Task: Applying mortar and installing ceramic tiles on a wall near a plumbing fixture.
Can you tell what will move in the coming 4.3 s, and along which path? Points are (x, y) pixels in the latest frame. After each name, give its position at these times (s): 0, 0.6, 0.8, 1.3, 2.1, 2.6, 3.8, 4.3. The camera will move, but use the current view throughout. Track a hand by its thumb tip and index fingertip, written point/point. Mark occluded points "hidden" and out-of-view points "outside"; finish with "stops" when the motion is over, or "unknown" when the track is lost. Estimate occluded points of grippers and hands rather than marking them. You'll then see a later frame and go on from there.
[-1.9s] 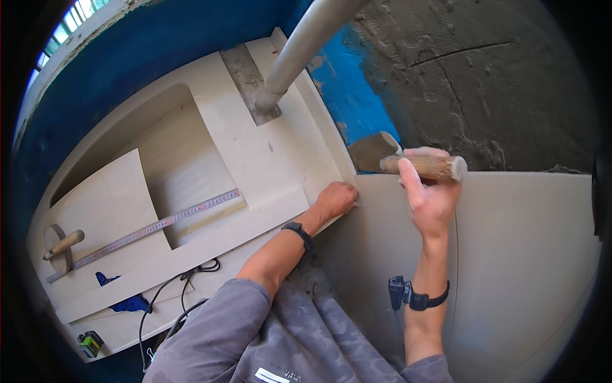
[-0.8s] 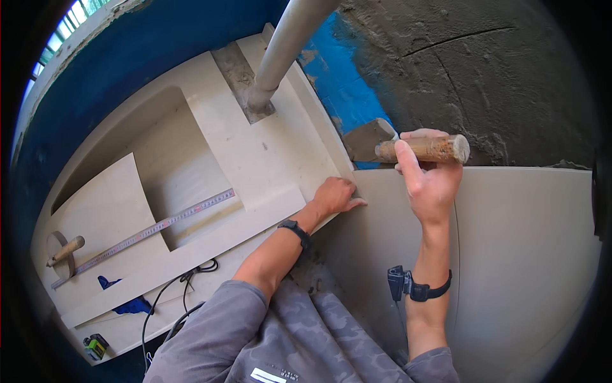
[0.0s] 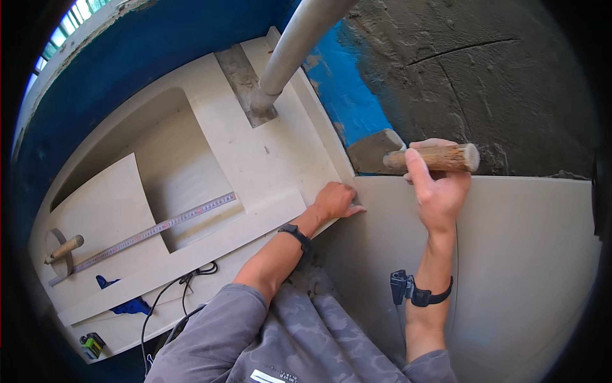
wooden-handled trowel: (406, 158) (391, 131) (389, 125) (382, 105) (395, 123) (399, 126) (402, 125) (394, 120)
left hand: (363, 210)/(346, 200) (363, 210)/(347, 201) (364, 210)/(347, 202) (363, 210)/(348, 202) (355, 206)/(349, 198) (365, 210)/(347, 202) (347, 186)/(332, 156) (346, 164)/(325, 138)
right hand: (408, 154)/(416, 147) (396, 128)/(403, 122) (392, 119)/(398, 114) (384, 98)/(392, 94) (393, 116)/(399, 114) (403, 119)/(409, 116) (406, 119)/(413, 116) (397, 116)/(406, 109)

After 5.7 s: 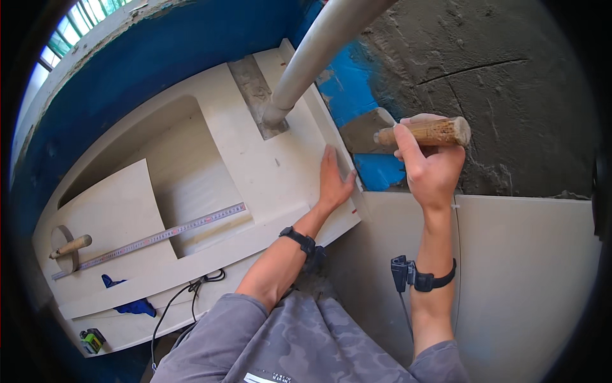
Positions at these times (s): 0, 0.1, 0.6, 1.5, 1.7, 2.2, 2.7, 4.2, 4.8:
wooden-handled trowel: (396, 134) (391, 127) (399, 134) (438, 157) (478, 202) (447, 343) (392, 338) (330, 343) (331, 341)
left hand: (353, 171)/(331, 146) (353, 171)/(331, 146) (351, 171)/(331, 145) (348, 172)/(330, 146) (346, 182)/(329, 153) (363, 214)/(345, 170) (360, 214)/(343, 169) (347, 202)/(340, 168) (328, 175)/(325, 171)
right hand: (396, 128)/(403, 124) (392, 124)/(400, 120) (400, 128)/(407, 126) (434, 158)/(443, 151) (482, 215)/(497, 202) (456, 372)/(471, 360) (387, 339)/(392, 338) (330, 343)/(331, 346) (334, 342)/(333, 345)

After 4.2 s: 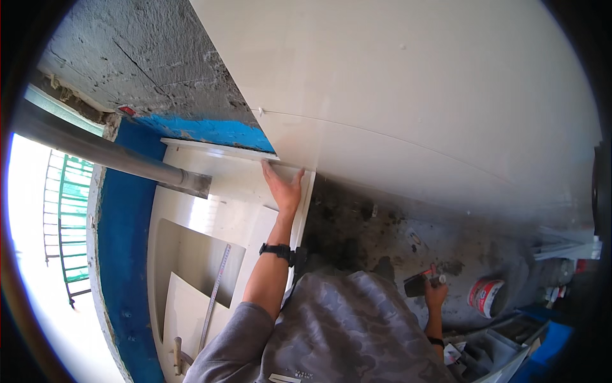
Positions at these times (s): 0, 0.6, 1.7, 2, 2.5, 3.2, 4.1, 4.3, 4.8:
left hand: (299, 171)/(263, 160) (265, 171)/(269, 168) (312, 174)/(275, 161) (313, 171)/(274, 162) (313, 167)/(275, 161) (286, 160)/(277, 165) (286, 160)/(276, 166) (282, 158)/(278, 165) (284, 155)/(273, 162)

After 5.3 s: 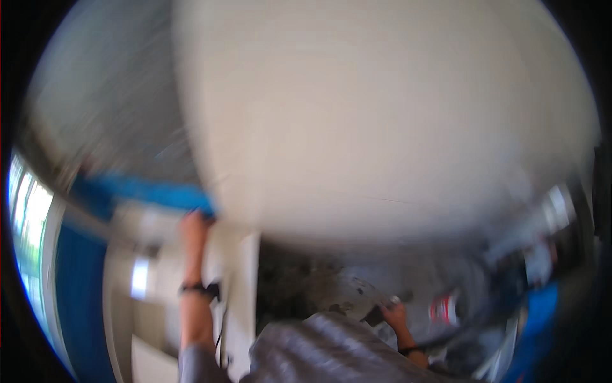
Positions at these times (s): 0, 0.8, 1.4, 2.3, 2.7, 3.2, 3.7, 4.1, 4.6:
wooden-handled trowel: (382, 310) (412, 342) (479, 304) (490, 299) hidden hidden hidden hidden hidden
small clear plastic bag: hidden hidden hidden (507, 315) (502, 288) (447, 270) (323, 342) (261, 311) (216, 266)
bunch of red tile spacers: hidden hidden hidden hidden hidden hidden hidden (269, 317) (207, 249)
left hand: (214, 221)/(203, 219) (180, 216)/(176, 214) (261, 265)/(252, 260) (324, 279)/(313, 274) (319, 291)/(307, 289) (358, 316)/(350, 311) (310, 357)/(310, 350) (246, 326)/(252, 323) (198, 278)/(206, 284)
right hand: (379, 307)/(385, 303) (399, 342)/(402, 343) (465, 313)/(468, 314) (508, 313)/(506, 313) (501, 294)/(498, 288) (447, 280)/(439, 275) (334, 346)/(326, 347) (280, 302)/(281, 306) (227, 253)/(231, 259)

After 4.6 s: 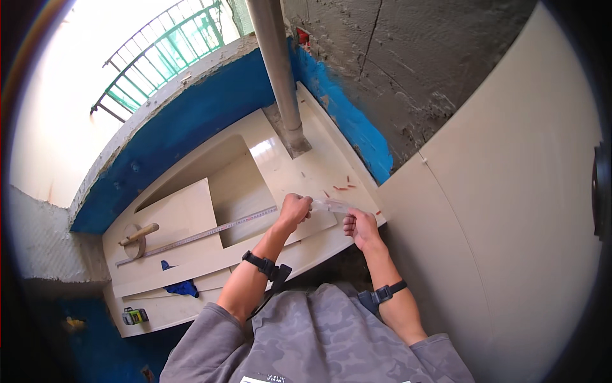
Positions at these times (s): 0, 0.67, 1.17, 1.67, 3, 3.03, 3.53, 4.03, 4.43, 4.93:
small clear plastic bag: (332, 207) (359, 220) (379, 253) (380, 295) hidden hidden hidden hidden hidden hidden
long steel ruler: (196, 237) (196, 237) (196, 237) (196, 237) (196, 237) (196, 237) (196, 237) (200, 229) (206, 245) (234, 257)
left hand: (309, 199)/(310, 209) (327, 189)/(325, 188) (343, 196)/(350, 185) (301, 221)/(300, 213) (263, 237)/(262, 233) (263, 237)/(261, 233) (244, 229)/(242, 219) (214, 225)/(218, 216) (229, 241)/(236, 230) (197, 256)/(197, 246)
right hand: (350, 209)/(347, 216) (370, 224)/(366, 232) (396, 269)/(390, 277) (390, 294)/(393, 296) (386, 298)/(388, 293) (385, 298)/(388, 293) (380, 290)/(381, 286) (345, 260)/(348, 255) (307, 259)/(308, 251) (309, 255)/(308, 252)

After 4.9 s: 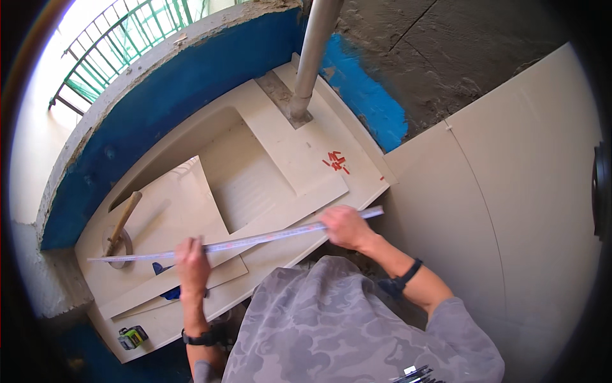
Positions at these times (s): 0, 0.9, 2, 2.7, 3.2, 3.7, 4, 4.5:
long steel ruler: (239, 242) (371, 295) (356, 304) (343, 315) (343, 315) (344, 316) stops
left hand: (201, 248)/(201, 237) (380, 188)/(371, 186) (389, 182)/(376, 176) (384, 181)/(370, 173) (372, 160)/(358, 154) (370, 156)/(356, 153) (369, 158)/(355, 154) (386, 187)/(373, 178)
right hand: (328, 225)/(327, 223) (387, 330)/(392, 331) (364, 326)/(366, 331) (352, 329)/(352, 334) stops

